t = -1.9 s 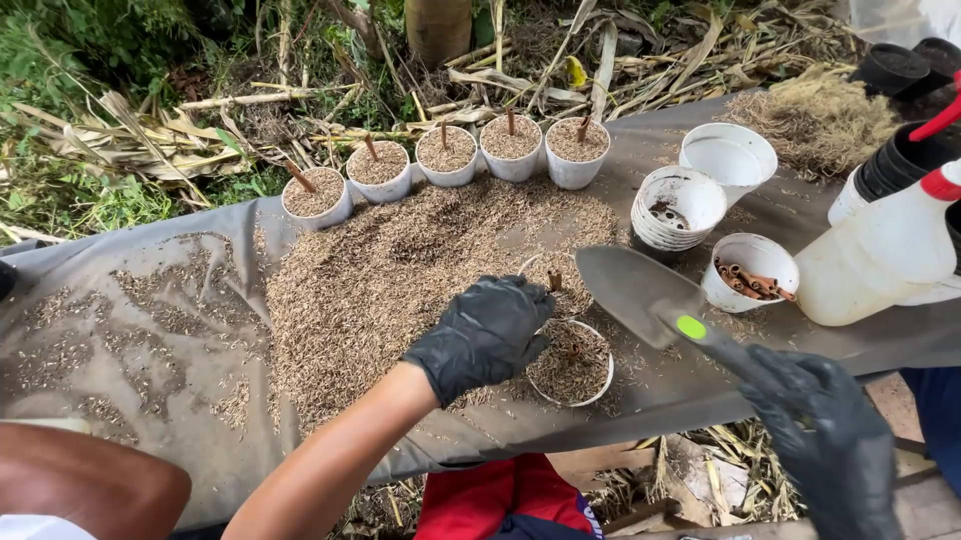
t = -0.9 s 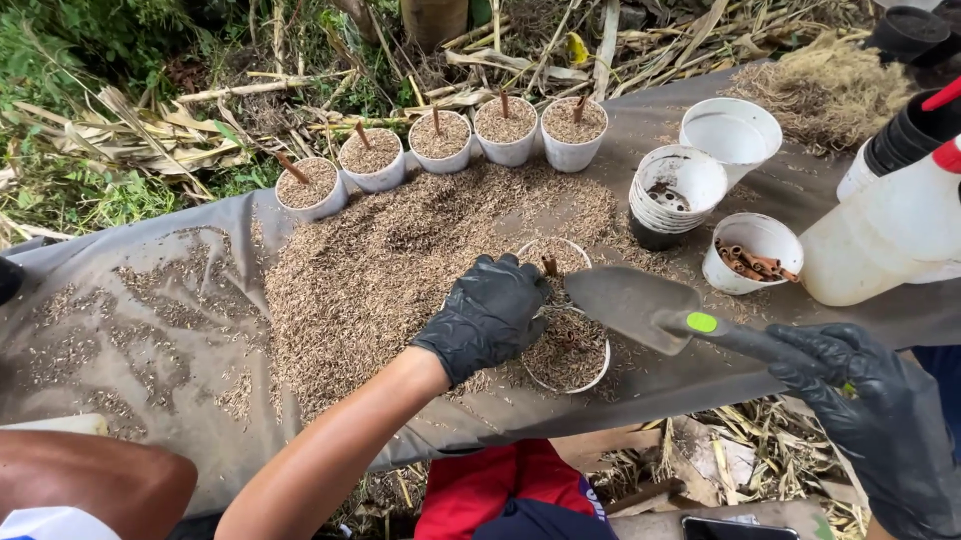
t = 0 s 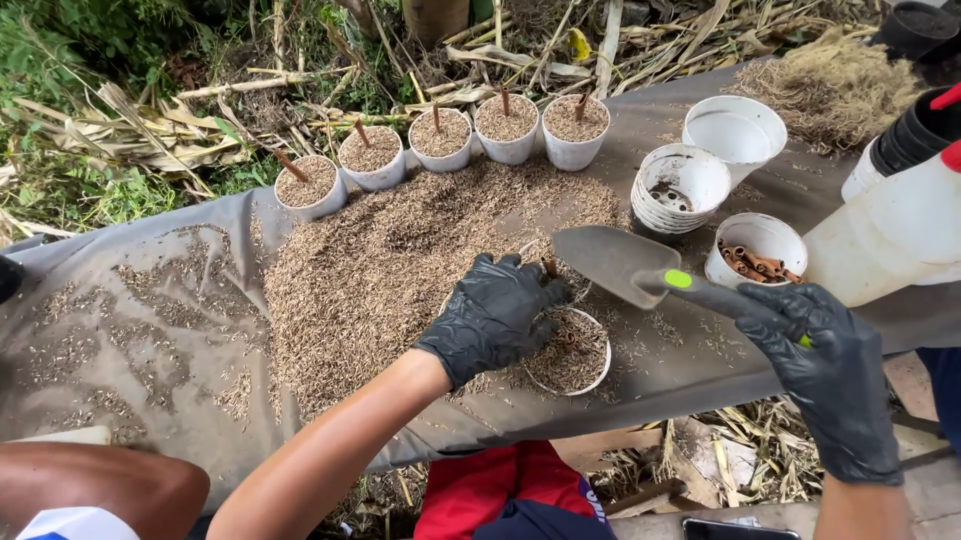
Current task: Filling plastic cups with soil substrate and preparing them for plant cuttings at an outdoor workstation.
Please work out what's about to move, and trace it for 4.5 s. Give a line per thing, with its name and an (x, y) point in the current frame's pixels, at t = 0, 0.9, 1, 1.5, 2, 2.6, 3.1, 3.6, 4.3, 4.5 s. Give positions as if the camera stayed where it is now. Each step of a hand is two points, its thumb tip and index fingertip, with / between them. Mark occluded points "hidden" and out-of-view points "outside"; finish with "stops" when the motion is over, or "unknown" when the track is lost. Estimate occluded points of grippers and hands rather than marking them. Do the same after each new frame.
garden trowel with grey and green handle: (655, 276) (641, 282) (644, 279) (649, 284) (660, 281) (618, 241) (597, 239) stops
left hand: (552, 323)/(567, 281) (518, 269)/(520, 267) (518, 277)/(517, 277) (540, 299)/(525, 253) (543, 313)/(546, 264) (545, 313)/(545, 245) (544, 311)/(546, 244) (556, 271)/(543, 213) (479, 347)/(473, 281) (492, 352)/(492, 283)
right hand: (743, 321)/(750, 289) (752, 304)/(715, 303) (739, 317)/(720, 294) (733, 332)/(735, 311) (731, 334)/(735, 320) (671, 294)/(683, 283) (642, 295)/(652, 282) stops

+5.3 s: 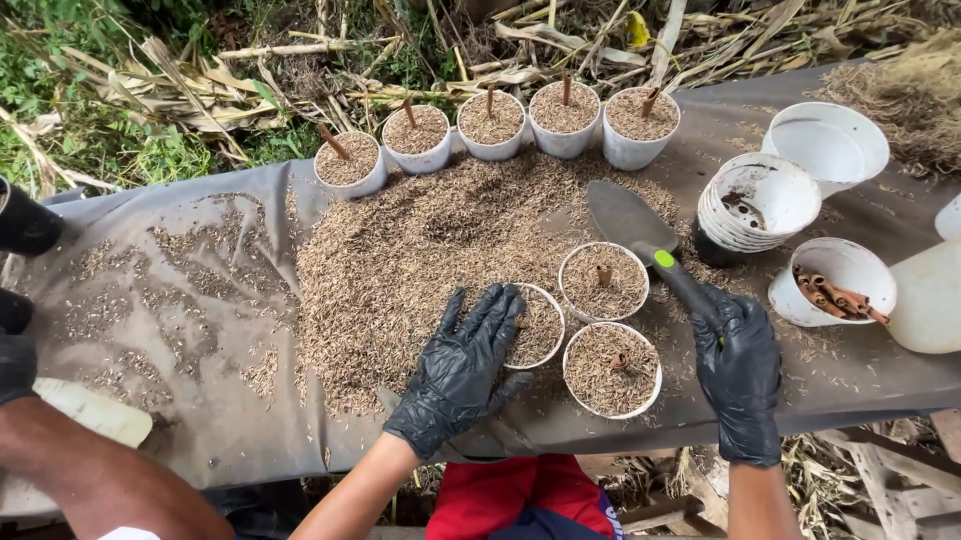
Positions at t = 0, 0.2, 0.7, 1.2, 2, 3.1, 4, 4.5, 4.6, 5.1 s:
garden trowel with grey and green handle: (653, 247) (655, 248) (655, 249) (655, 247) (655, 249) (654, 250) (599, 230) (565, 223) (569, 217) (583, 186)
left hand: (519, 359)/(531, 307) (525, 372)/(522, 306) (499, 371)/(513, 331) (521, 372)/(526, 333) (544, 381)/(560, 330) (534, 396)/(539, 335) (450, 226)/(432, 186) (507, 191)/(504, 166) (486, 194)/(488, 169) (520, 376)/(490, 283)
right hand: (698, 312)/(710, 302) (699, 313)/(711, 302) (704, 312)/(714, 301) (702, 310)/(718, 298) (700, 308)/(710, 296) (699, 311)/(710, 300) (683, 268)/(671, 242) (633, 251)/(626, 231) (636, 253)/(627, 231) (660, 230)/(672, 205)

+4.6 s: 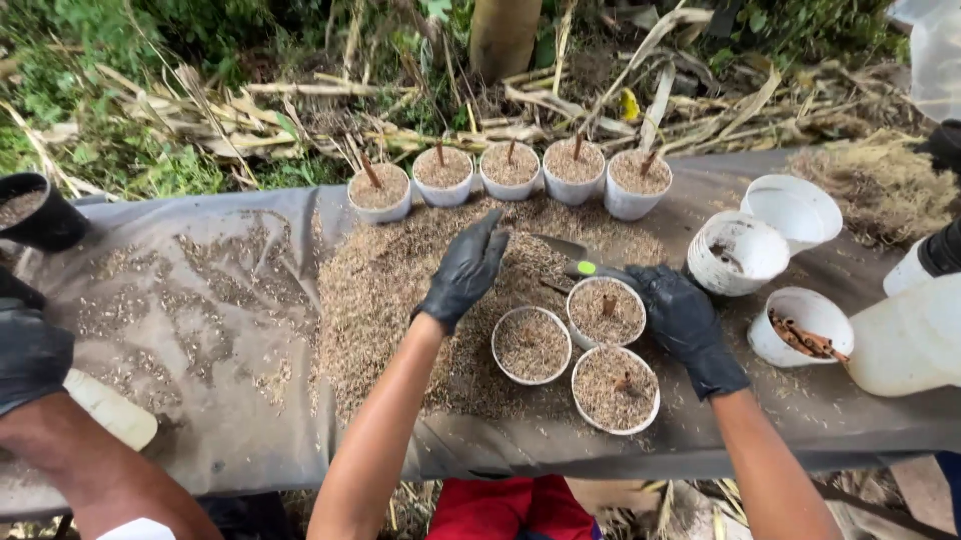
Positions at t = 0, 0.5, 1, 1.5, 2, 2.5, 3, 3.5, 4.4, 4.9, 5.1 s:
garden trowel with grey and green handle: (572, 258) (589, 230) (609, 299) (621, 338) (624, 316) (622, 316) (616, 317) (614, 307) (636, 257) (630, 272) (638, 280)
left hand: (506, 230)/(506, 209) (530, 393)/(506, 308) (541, 381)/(498, 305) (543, 387)/(503, 310) (544, 383)/(509, 310) (545, 382)/(509, 309) (548, 381)/(511, 314) (549, 382)/(506, 315) (551, 389)/(523, 312) (559, 399)/(519, 306) (556, 408)/(512, 309)
right hand: (631, 294)/(623, 274) (655, 273)/(665, 253) (715, 344)/(710, 305) (738, 378)/(726, 332) (769, 312)/(712, 276) (766, 310)/(714, 274) (760, 303)/(703, 268) (776, 302)/(706, 252) (691, 300)/(705, 292) (676, 324)/(683, 308) (677, 336)/(690, 315)

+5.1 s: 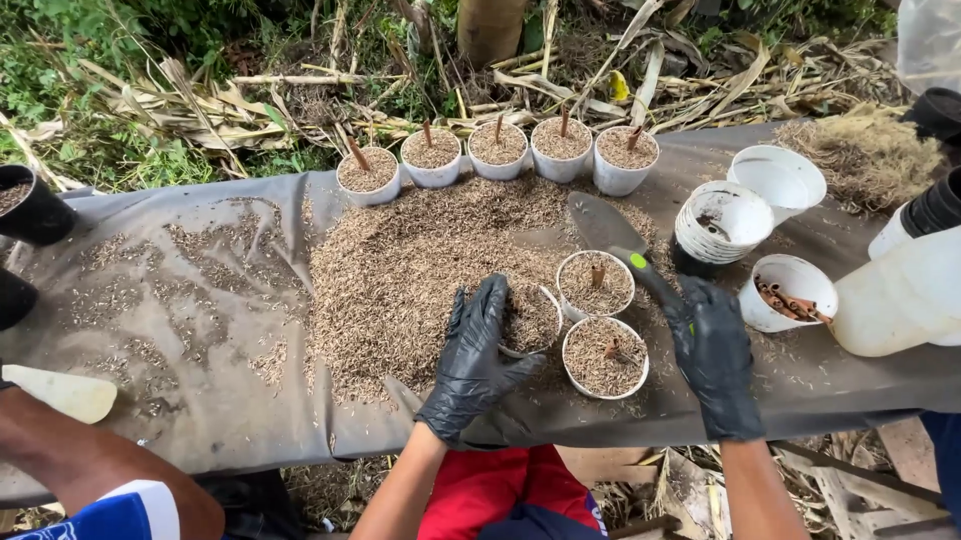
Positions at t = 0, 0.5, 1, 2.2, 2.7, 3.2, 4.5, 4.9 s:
white plastic cup filled with substrate and a cutting: (605, 357) (613, 356) (655, 339) stops
left hand: (549, 375)/(504, 280) (537, 357)/(495, 285) (547, 354)/(492, 282) (528, 365)/(513, 291) (505, 329)/(487, 282) (538, 364)/(521, 290) (537, 371)/(519, 295) (534, 380)/(522, 296)
right hand: (667, 304)/(680, 283) (583, 382)/(652, 314) (618, 367)/(708, 299) (546, 359)/(527, 309) (518, 386)/(522, 313) (519, 316)/(524, 301) (513, 365)/(520, 305) (517, 333)/(520, 284)

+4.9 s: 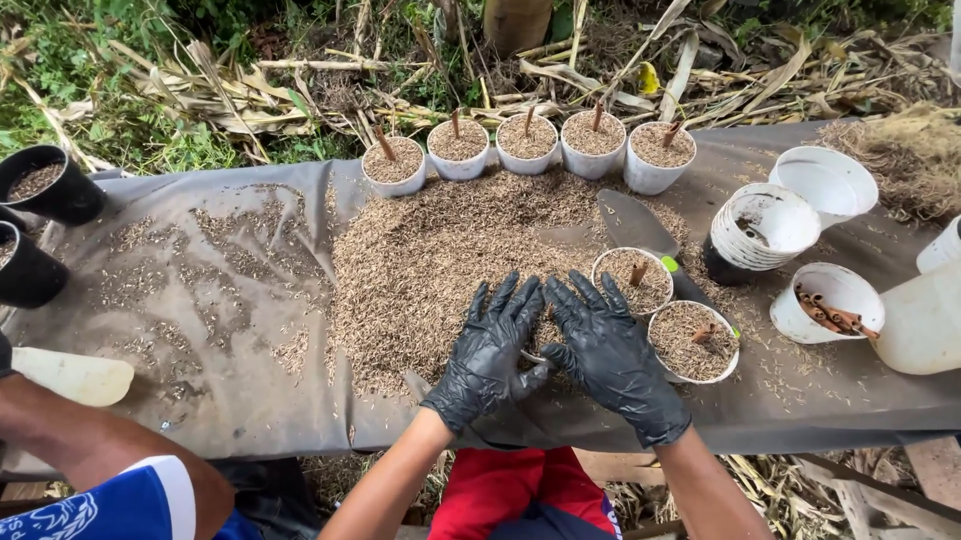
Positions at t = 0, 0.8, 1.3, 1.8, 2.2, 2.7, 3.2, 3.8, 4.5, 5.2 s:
left hand: (558, 383)/(549, 296) (550, 375)/(536, 300) (548, 390)/(547, 325) (551, 391)/(545, 326) (553, 356)/(535, 287) (551, 375)/(535, 302) (555, 403)/(544, 331) (552, 389)/(546, 311) (554, 357)/(548, 285) (555, 368)/(551, 300)
right hand: (542, 335)/(549, 285) (548, 381)/(562, 311) (553, 386)/(548, 346) (597, 378)/(569, 330) (540, 363)/(549, 306) (555, 381)/(560, 319) (551, 403)/(550, 336) (539, 372)/(555, 304) (535, 360)/(544, 290) (539, 367)/(547, 308)

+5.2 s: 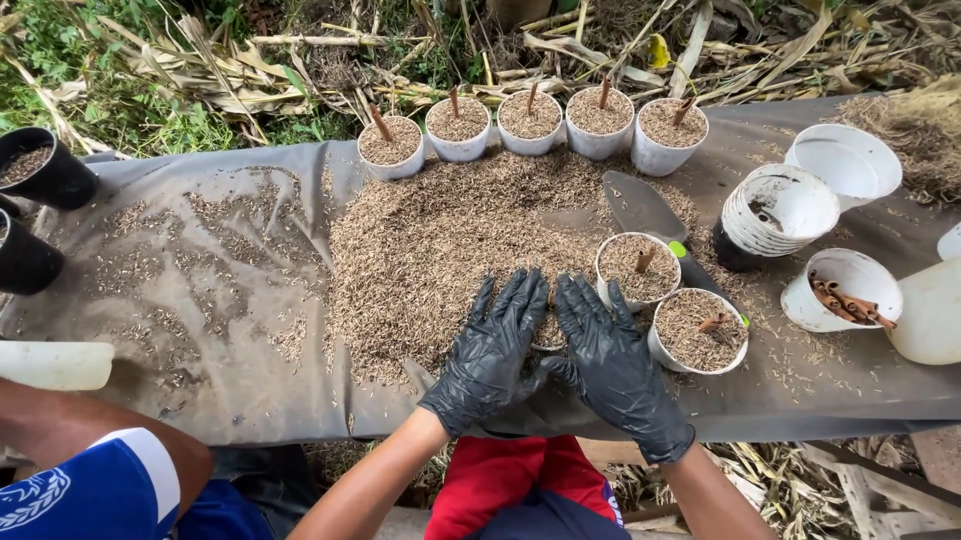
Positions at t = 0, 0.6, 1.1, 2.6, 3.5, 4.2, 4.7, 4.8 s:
left hand: (558, 358)/(553, 288) (548, 377)/(543, 303) (552, 382)/(542, 311) (554, 380)/(540, 300) (555, 378)/(557, 296) (555, 375)/(555, 303) (539, 367)/(526, 271) (549, 368)/(534, 276)
right hand: (541, 357)/(550, 296) (544, 371)/(554, 310) (553, 374)/(551, 324) (554, 362)/(571, 303) (538, 333)/(556, 284) (545, 362)/(556, 308) (543, 354)/(570, 283) (539, 352)/(567, 278)

